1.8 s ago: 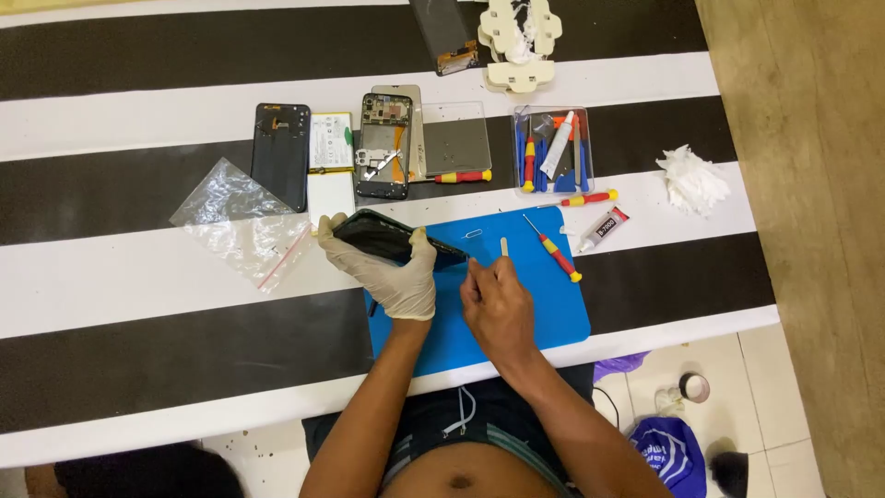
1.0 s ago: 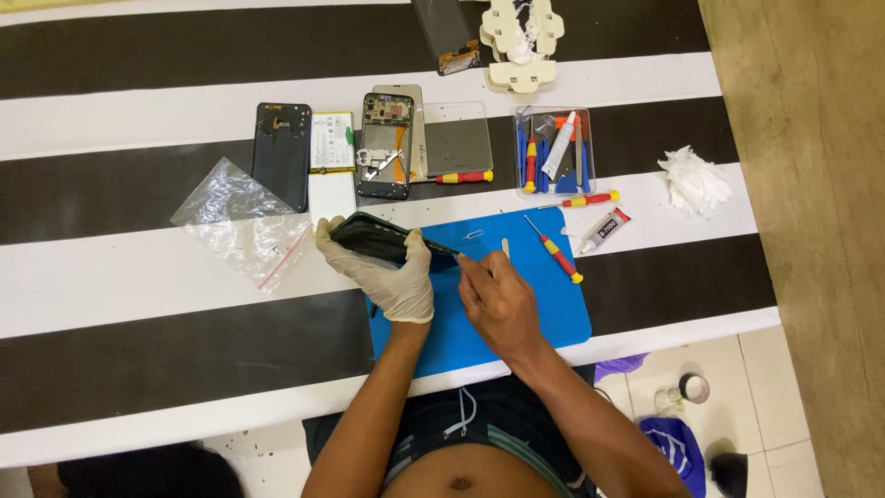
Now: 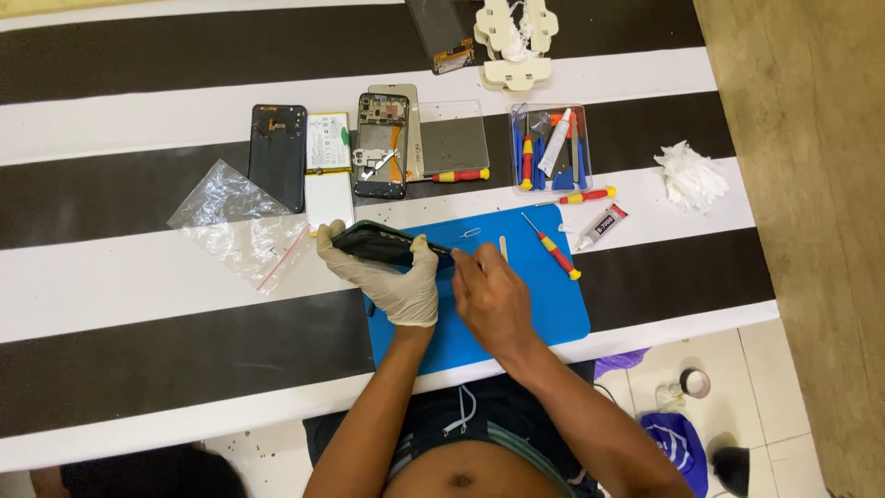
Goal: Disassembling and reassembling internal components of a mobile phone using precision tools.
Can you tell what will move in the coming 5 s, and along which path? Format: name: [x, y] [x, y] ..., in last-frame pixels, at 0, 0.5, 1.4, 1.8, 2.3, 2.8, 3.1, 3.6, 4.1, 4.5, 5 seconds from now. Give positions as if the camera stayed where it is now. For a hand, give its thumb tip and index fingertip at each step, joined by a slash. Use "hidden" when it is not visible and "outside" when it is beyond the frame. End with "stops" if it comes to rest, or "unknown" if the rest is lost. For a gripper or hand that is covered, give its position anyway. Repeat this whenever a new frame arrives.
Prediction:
black smartphone body: [389, 245] [384, 240] [444, 259] [446, 258] [439, 256] [434, 261] [448, 267] [459, 264] [452, 263] [432, 255] [426, 268]
left hand: [429, 239]/[318, 231] [423, 248]/[312, 226] [460, 265]/[417, 196] [470, 272]/[436, 198] [473, 262]/[420, 207] [449, 267]/[420, 233] [462, 271]/[444, 236] [476, 270]/[457, 234] [469, 265]/[460, 237] [474, 280]/[476, 255] [445, 272]/[436, 236]
right hand: [460, 258]/[451, 250] [460, 261]/[445, 246] [486, 257]/[469, 251] [471, 251]/[459, 243] [446, 235]/[432, 234] [456, 262]/[445, 262] [471, 270]/[466, 270] [481, 264]/[475, 269] [470, 253]/[465, 254] [450, 237]/[447, 232] [455, 204]/[450, 193]

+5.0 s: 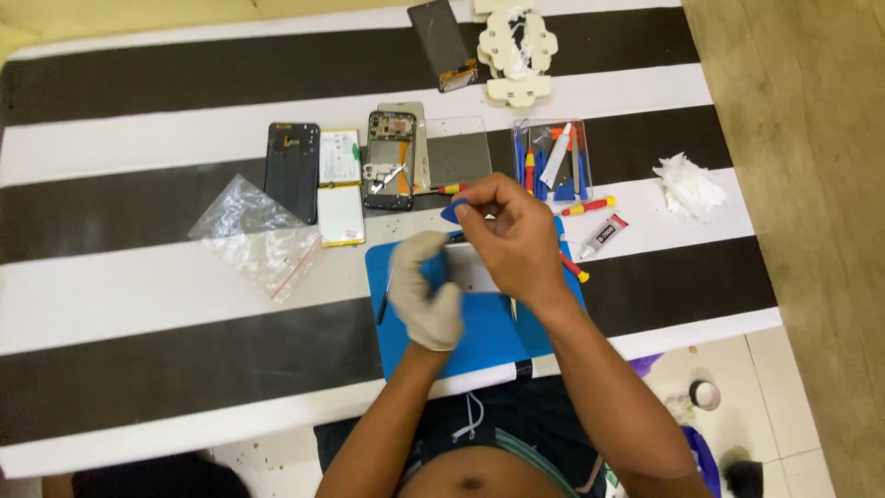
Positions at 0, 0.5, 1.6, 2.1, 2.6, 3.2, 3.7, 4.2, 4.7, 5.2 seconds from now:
black smartphone body: [437, 268] [388, 265] [381, 265] [385, 257] [380, 258] [414, 259] [423, 260] [448, 247] [447, 257] [447, 261]
white phone battery with yellow edges: [472, 271] [452, 254] [449, 260] [423, 253] [378, 258] [406, 258] [415, 259] [436, 252] [448, 275] [448, 279]
blue plastic pry pick: [452, 213] [505, 259] hidden hidden [505, 274] [505, 274] hidden hidden hidden hidden
left hand: [454, 272]/[446, 238] [366, 268]/[358, 226] [331, 247]/[350, 206] [320, 248]/[344, 204] [294, 251]/[334, 210] [347, 241]/[378, 208] [394, 230]/[376, 212] [414, 276]/[388, 211] [452, 265]/[442, 248] [424, 264]/[438, 261]
right hand: [463, 210]/[458, 199] [512, 264]/[510, 251] [461, 295]/[447, 235] [437, 270]/[405, 214] [379, 279]/[368, 219] [416, 288]/[419, 238] [454, 252]/[468, 221] [478, 259]/[489, 226] [476, 243]/[475, 216] [449, 251]/[449, 259]

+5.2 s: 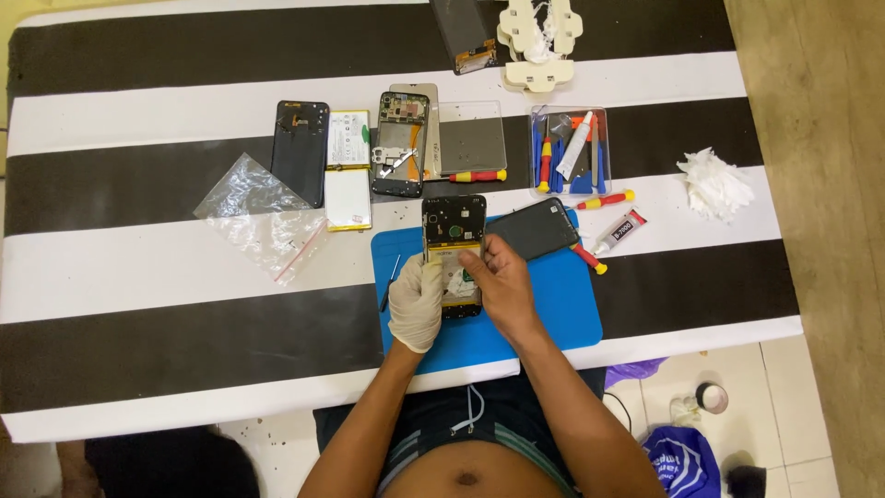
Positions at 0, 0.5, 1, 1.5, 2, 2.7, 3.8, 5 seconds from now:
black smartphone body: [454, 257] [447, 257] [441, 255] [440, 252] [446, 255] [442, 251] [411, 274] [410, 275]
left hand: [430, 259]/[445, 256] [426, 264]/[437, 259] [430, 260]/[433, 257] [425, 256]/[439, 265] [432, 257]/[436, 261] [410, 252]/[406, 218] [372, 265]/[422, 231] [373, 256]/[425, 236]
right hand: [456, 247]/[456, 256] [449, 255]/[450, 260] [462, 270]/[454, 247] [457, 268]/[459, 252] [453, 261]/[447, 264] [464, 277]/[451, 268] [460, 294]/[468, 286] [454, 285]/[452, 279]

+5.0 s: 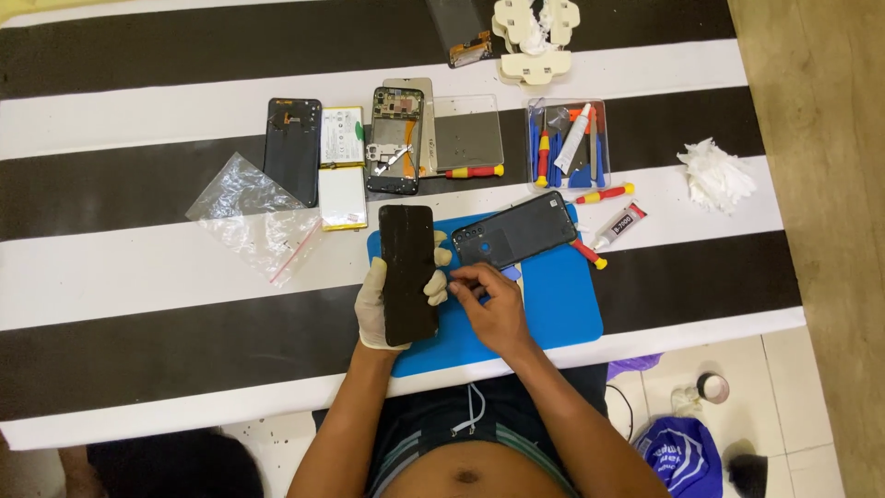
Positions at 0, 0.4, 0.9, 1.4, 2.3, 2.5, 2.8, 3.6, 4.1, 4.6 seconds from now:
black smartphone body: [408, 274] [406, 272] [421, 274] [457, 298] [448, 310] [433, 297] [404, 282] [304, 277] [341, 268] [393, 267]
white phone battery with yellow edges: hidden hidden hidden [453, 319] [449, 334] [438, 321] [411, 300] [375, 289] [355, 282] [402, 281]
left hand: [370, 255]/[422, 233] [370, 254]/[419, 231] [403, 266]/[448, 242] [500, 340]/[435, 246] [475, 354]/[395, 259] [439, 315]/[440, 296] [409, 293]/[405, 276] [311, 276]/[307, 276] [333, 271]/[344, 260] [382, 262]/[396, 254]
right hand: [453, 283]/[451, 277] [460, 280]/[454, 275] [469, 281]/[464, 269] [479, 314]/[482, 301] [473, 332]/[491, 325] [447, 303]/[456, 297] [415, 290]/[416, 270] [425, 283]/[417, 274] [475, 260]/[474, 241] [588, 287]/[589, 275]

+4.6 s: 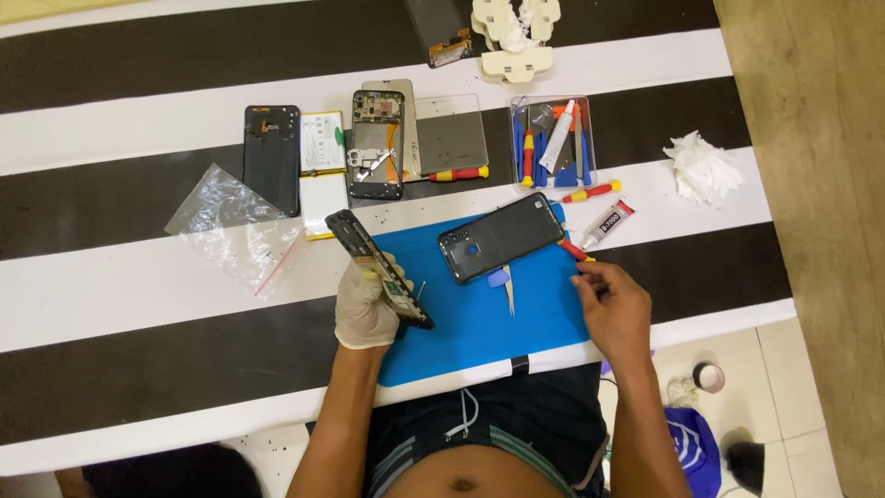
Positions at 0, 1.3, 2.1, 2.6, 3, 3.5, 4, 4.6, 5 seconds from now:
black smartphone body: [379, 270] [378, 270] [352, 270] [361, 271] [372, 274] [389, 273] [401, 272] stops
black phone back cover: [501, 238] [467, 258] [455, 204] [420, 222] [426, 213] stops
white phone battery with yellow edges: [389, 284] [387, 283] hidden hidden hidden [398, 287] [409, 288] stops
metal SIM ejector pin: hidden hidden [464, 237] [464, 237] [464, 237] [463, 241] [444, 245] [411, 245] [412, 244]
left hand: [368, 265]/[382, 256] [365, 264]/[383, 255] [343, 265]/[358, 258] [350, 268]/[367, 258] [359, 272]/[379, 259] [380, 273]/[398, 259] [398, 274]/[405, 261] [401, 275]/[407, 262] [408, 274]/[410, 266]
right hand: [575, 283]/[576, 271] [513, 277]/[511, 266] [499, 221]/[501, 224] [461, 229]/[465, 229] [468, 234]/[475, 233] [470, 239]/[477, 238] [459, 241]/[451, 241] [431, 245]/[422, 241] [428, 246]/[419, 239]

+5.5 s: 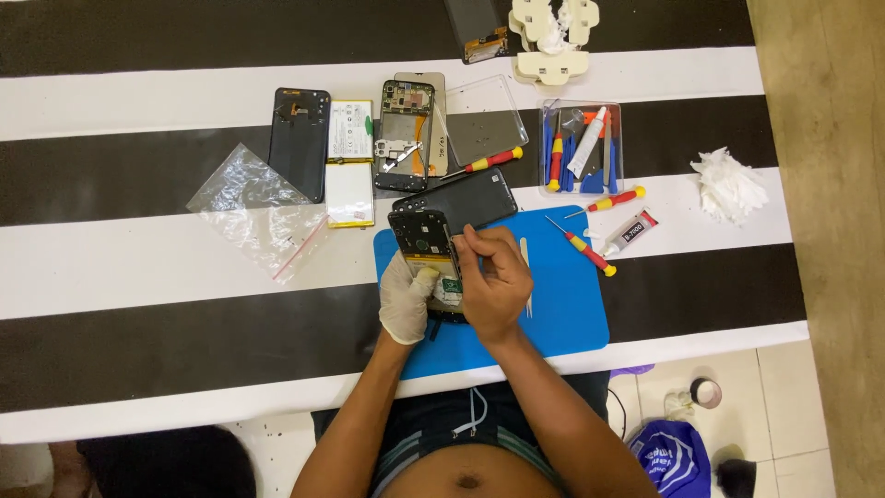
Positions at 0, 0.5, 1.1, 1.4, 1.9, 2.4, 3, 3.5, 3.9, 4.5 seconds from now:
left hand: [437, 270]/[433, 252] [438, 271]/[435, 253] [440, 269]/[434, 248] [441, 272]/[437, 253] [417, 277]/[428, 260] [419, 279]/[434, 268] [431, 281]/[443, 270] [439, 275]/[445, 263] [447, 272]/[447, 255] [436, 277]/[442, 258]
right hand: [466, 236]/[459, 242] [466, 239]/[461, 240] [467, 238]/[462, 229] [473, 239]/[468, 230] [456, 254]/[449, 251] [451, 258]/[448, 262] [460, 249]/[456, 261] [465, 244]/[460, 262] [470, 240]/[467, 258] [472, 248]/[473, 262]

